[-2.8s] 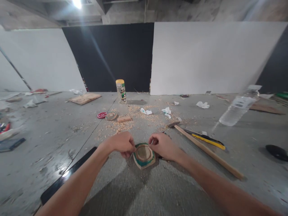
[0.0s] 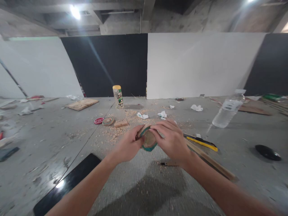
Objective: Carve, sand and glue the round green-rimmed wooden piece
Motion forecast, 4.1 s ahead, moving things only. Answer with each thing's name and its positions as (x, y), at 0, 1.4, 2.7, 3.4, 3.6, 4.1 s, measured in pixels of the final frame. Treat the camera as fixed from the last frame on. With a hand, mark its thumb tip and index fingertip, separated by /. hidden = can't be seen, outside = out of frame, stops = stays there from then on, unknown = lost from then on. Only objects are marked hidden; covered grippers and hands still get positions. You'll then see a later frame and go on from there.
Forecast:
round green-rimmed wooden piece: (148, 139) (143, 127) (146, 128) (145, 129) (145, 130) (145, 132)
left hand: (149, 137)/(151, 135) (144, 128)/(146, 120) (143, 134)/(147, 119) (145, 137)/(148, 119) (146, 138)/(148, 121) (144, 139)/(150, 121)
right hand: (153, 128)/(149, 131) (150, 133)/(146, 119) (157, 136)/(146, 118) (160, 133)/(146, 119) (158, 133)/(145, 121) (159, 132)/(146, 126)

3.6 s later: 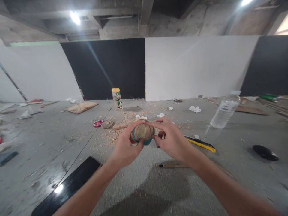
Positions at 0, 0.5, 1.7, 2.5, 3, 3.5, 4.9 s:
round green-rimmed wooden piece: (143, 133) (143, 134) (142, 145) (141, 147) (140, 146) (141, 147) (142, 149)
small dark brown sandpaper piece: (158, 143) (158, 143) (153, 143) (152, 144) (152, 142) (149, 141) (150, 138)
left hand: (144, 140)/(146, 123) (141, 141)/(148, 123) (139, 149)/(144, 142) (137, 150)/(142, 145) (137, 149)/(142, 143) (137, 150)/(143, 145) (137, 153)/(146, 144)
right hand: (156, 135)/(143, 123) (156, 134)/(143, 128) (151, 148)/(141, 142) (152, 144)/(152, 142) (149, 144)/(150, 143) (150, 141)/(143, 140) (147, 141)/(144, 139)

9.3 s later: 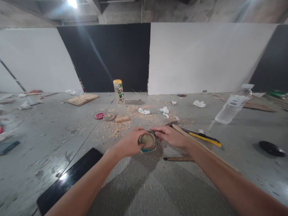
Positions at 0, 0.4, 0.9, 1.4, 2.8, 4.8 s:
right hand: (154, 134)/(147, 131) (152, 132)/(150, 133) (150, 130)/(146, 132) (151, 133)/(147, 132) (156, 136)/(156, 139) (152, 136)/(150, 134)

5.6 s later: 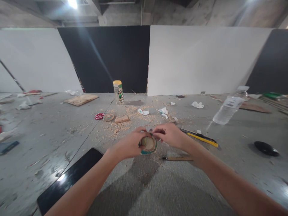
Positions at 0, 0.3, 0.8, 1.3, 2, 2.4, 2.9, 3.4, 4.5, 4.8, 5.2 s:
left hand: (142, 146)/(152, 140) (142, 146)/(153, 140) (144, 147)/(153, 140) (144, 147)/(153, 140) (144, 148)/(153, 140) (144, 147)/(153, 140) (143, 147)/(153, 139) (144, 148)/(153, 140) (144, 145)/(153, 138) (143, 139)/(147, 138) (146, 128)/(149, 127)
right hand: (154, 134)/(154, 139) (154, 132)/(152, 137) (157, 135)/(154, 141) (152, 132)/(149, 135) (151, 134)/(147, 136) (149, 134)/(148, 135) (154, 139)/(156, 141) (158, 138)/(156, 141) (158, 139)/(159, 144) (155, 137)/(157, 143) (156, 129)/(154, 132)

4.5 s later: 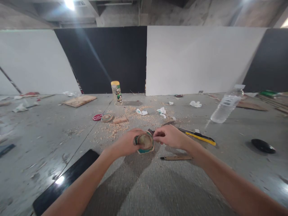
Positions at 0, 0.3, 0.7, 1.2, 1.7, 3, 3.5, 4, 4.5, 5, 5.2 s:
left hand: (142, 146)/(151, 138) (141, 139)/(145, 138) (144, 128)/(146, 127) (147, 127)/(149, 133) (148, 127)/(148, 134) (144, 150)/(145, 128) (144, 133)/(142, 128) (143, 134)/(142, 130) (148, 138)/(149, 130) (146, 138)/(145, 128) (130, 119)/(129, 119)
right hand: (155, 139)/(157, 144) (153, 137)/(154, 143) (154, 128)/(152, 131) (151, 130)/(151, 133) (151, 131)/(151, 134) (151, 132)/(152, 136) (151, 131)/(152, 134) (151, 132)/(153, 136) (148, 132)/(151, 137) (147, 133)/(149, 137) (152, 127)/(154, 131)

